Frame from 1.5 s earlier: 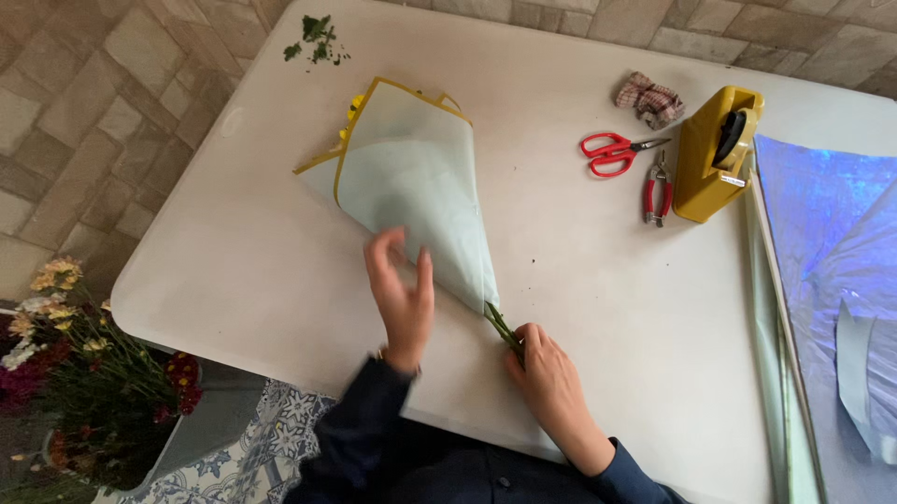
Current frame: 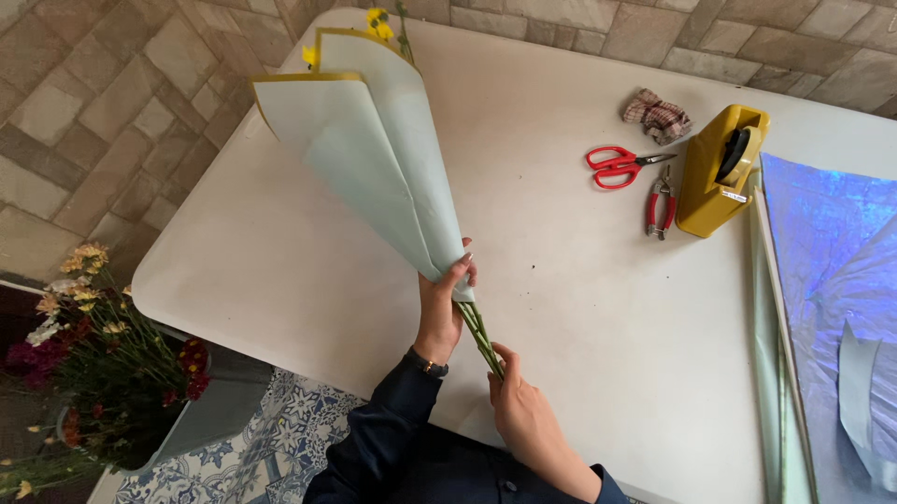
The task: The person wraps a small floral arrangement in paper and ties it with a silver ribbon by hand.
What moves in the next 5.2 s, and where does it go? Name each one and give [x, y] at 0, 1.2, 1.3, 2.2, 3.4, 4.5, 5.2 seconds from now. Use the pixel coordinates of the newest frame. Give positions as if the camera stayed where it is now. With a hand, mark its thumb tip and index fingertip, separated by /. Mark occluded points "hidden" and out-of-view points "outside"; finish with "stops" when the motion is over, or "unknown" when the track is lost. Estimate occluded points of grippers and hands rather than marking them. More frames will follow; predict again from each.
left hand: [469, 258]/[458, 243] [449, 237]/[444, 228] [442, 235]/[437, 224] [413, 206]/[420, 197] [468, 226]/[443, 186] [432, 235]/[382, 233] [487, 256]/[456, 249]
right hand: [493, 377]/[493, 351] [478, 374]/[485, 356] [473, 376]/[481, 354] [501, 359]/[497, 320] [551, 359]/[537, 319] [512, 337]/[514, 292] [487, 318]/[484, 275]

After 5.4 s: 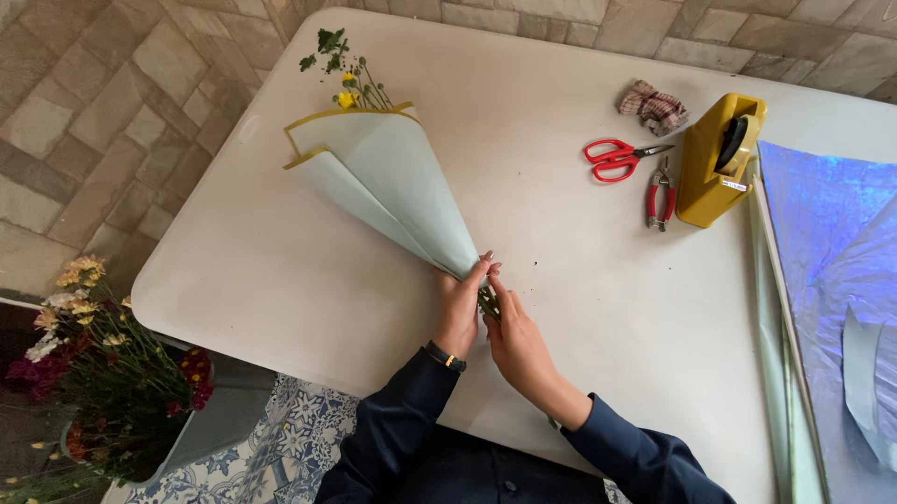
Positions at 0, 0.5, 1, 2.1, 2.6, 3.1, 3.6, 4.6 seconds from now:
flower bouquet wrapped in pale green paper: [421, 210] [426, 202] [449, 201] [451, 194] stops
silver satin ribbon: [862, 392] [862, 392] [862, 392] [862, 392] outside outside outside outside
stack of wrapping sheets with iridescent blue top: [834, 291] [834, 291] [834, 291] [834, 291] [834, 291] outside outside [885, 352]
left hand: [491, 261]/[463, 252] [509, 256]/[428, 237] [524, 268]/[499, 227] [533, 298]/[528, 252] [535, 298]/[533, 255] [532, 294]/[532, 253] [527, 288]/[527, 251] [675, 406]/[698, 309]
right hand: [489, 318]/[490, 278] [492, 310]/[501, 285] [505, 314]/[509, 300] [835, 436]/outside [798, 463]/[847, 423] [835, 449]/[828, 425] [755, 410]/[767, 390] [670, 373]/[669, 362]

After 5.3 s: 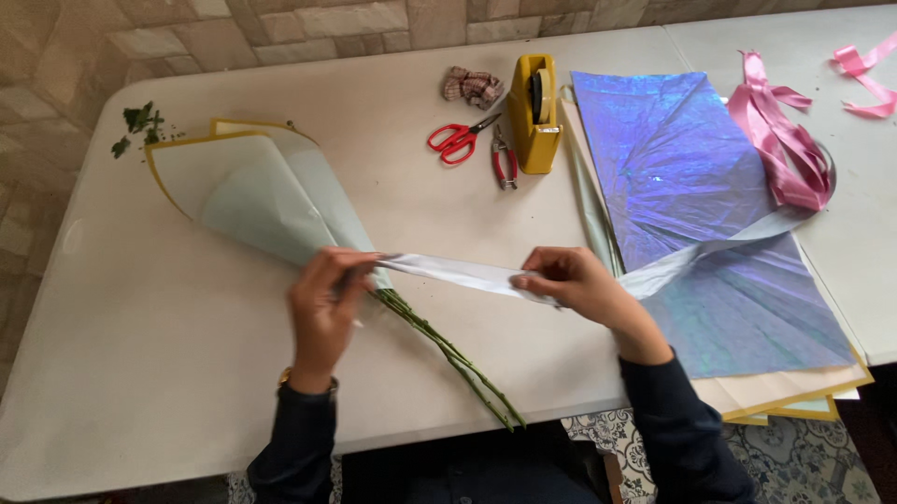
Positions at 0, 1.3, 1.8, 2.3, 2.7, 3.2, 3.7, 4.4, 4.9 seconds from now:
flower bouquet wrapped in pale green paper: [306, 227] [306, 227] [306, 227] [306, 227] [306, 227] [313, 224] [370, 105] [382, 111] [342, 135]
silver satin ribbon: [505, 281] [399, 274] [378, 275] [338, 277] [251, 294] [230, 320] [250, 292] [244, 304] [280, 257]
left hand: [367, 260]/[380, 259] [268, 351]/[237, 315] [348, 319]/[332, 285] [306, 306]/[310, 290] [118, 368]/[138, 364] [189, 366]/[120, 370] [218, 326]/[226, 325] [228, 309]/[225, 298] [271, 239]/[313, 269]
right hand: [519, 284]/[524, 286] [502, 245]/[500, 205] [419, 261]/[408, 254] [370, 263]/[374, 260] [384, 206]/[394, 185] [385, 313]/[403, 287] [421, 189]/[447, 192] [438, 184]/[461, 180] [428, 213]/[442, 211]

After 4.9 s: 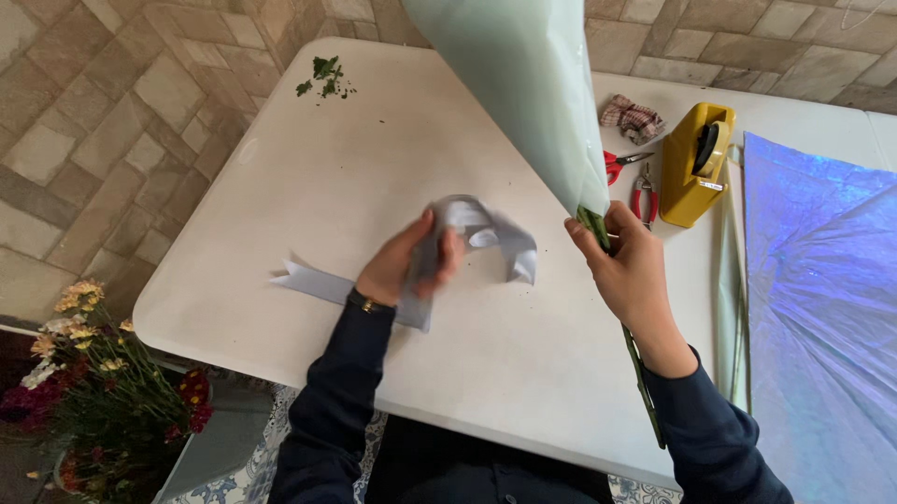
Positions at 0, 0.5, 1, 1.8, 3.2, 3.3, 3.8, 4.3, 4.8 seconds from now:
flower bouquet wrapped in pale green paper: [554, 133] [447, 166] [417, 203] [396, 192] stops
silver satin ribbon: [446, 224] [426, 254] [427, 279] [418, 283] [408, 273] [410, 277] [381, 230] [434, 229] [428, 208]
left hand: [429, 205]/[456, 244] [422, 268]/[424, 252] [438, 271]/[440, 268] [376, 292]/[375, 262] [228, 151]/[234, 135] [268, 166]/[278, 141] [381, 161]/[395, 129] [432, 130]/[425, 99] [417, 226]/[412, 222]
right hand: [577, 227]/[590, 230] [486, 264]/[499, 262] [451, 286]/[470, 276] [496, 255]/[490, 231] [521, 65]/[508, 73] [441, 46]/[430, 24] [462, 155]/[469, 132] [457, 217]/[453, 207] [449, 211]/[442, 198]

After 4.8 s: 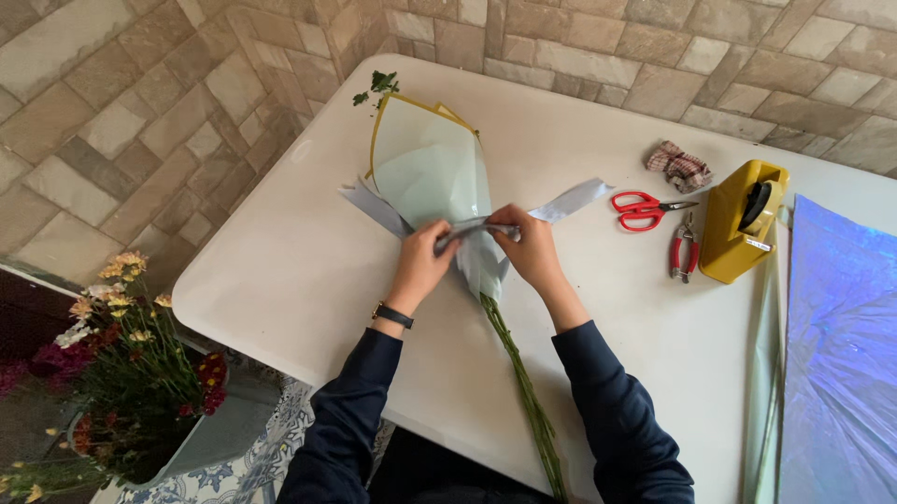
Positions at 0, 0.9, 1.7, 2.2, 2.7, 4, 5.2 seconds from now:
silver satin ribbon: [471, 228] [457, 221] [465, 251] [474, 274] [471, 274] [475, 275] [478, 272]
left hand: [458, 244]/[454, 239] [434, 225]/[438, 223] [441, 251]/[442, 248] [405, 291]/[402, 291] [407, 290]/[404, 272] [427, 282]/[429, 286] [422, 289]/[420, 283]
right hand: [491, 234]/[487, 220] [473, 240]/[474, 225] [542, 198]/[547, 208] [584, 229]/[594, 239] [540, 230]/[558, 201] [512, 264]/[513, 263] [529, 269]/[535, 268]

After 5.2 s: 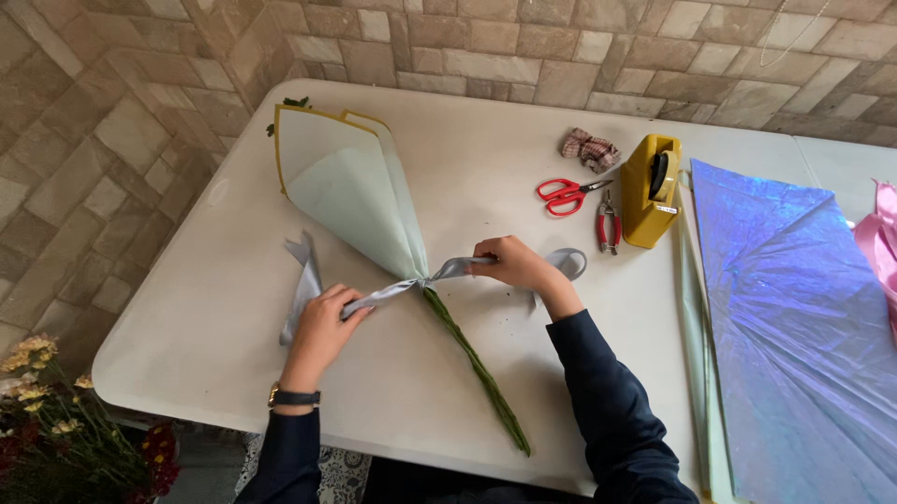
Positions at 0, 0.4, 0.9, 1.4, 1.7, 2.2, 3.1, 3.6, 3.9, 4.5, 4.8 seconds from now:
silver satin ribbon: [422, 283] [420, 280] [411, 282] [383, 293] [395, 270] [412, 263] [417, 252] [399, 262] [401, 256] [413, 257] [414, 257]
left hand: [368, 311]/[365, 305] [290, 332]/[290, 330] [220, 369]/[218, 367] [209, 349]/[207, 343] [348, 268]/[357, 252] [397, 257]/[392, 196] [412, 271]/[399, 235] [361, 277]/[347, 253] [379, 268]/[355, 256] [400, 265]/[402, 259] [408, 268]/[407, 254]
right hand: [470, 270]/[476, 268] [511, 262]/[513, 253] [510, 193]/[510, 171] [412, 218]/[405, 190] [438, 280]/[434, 257] [434, 282]/[427, 266] [418, 273]/[427, 252] [430, 263]/[434, 246] [426, 280]/[429, 250] [426, 267]/[424, 249] [427, 274]/[422, 237]

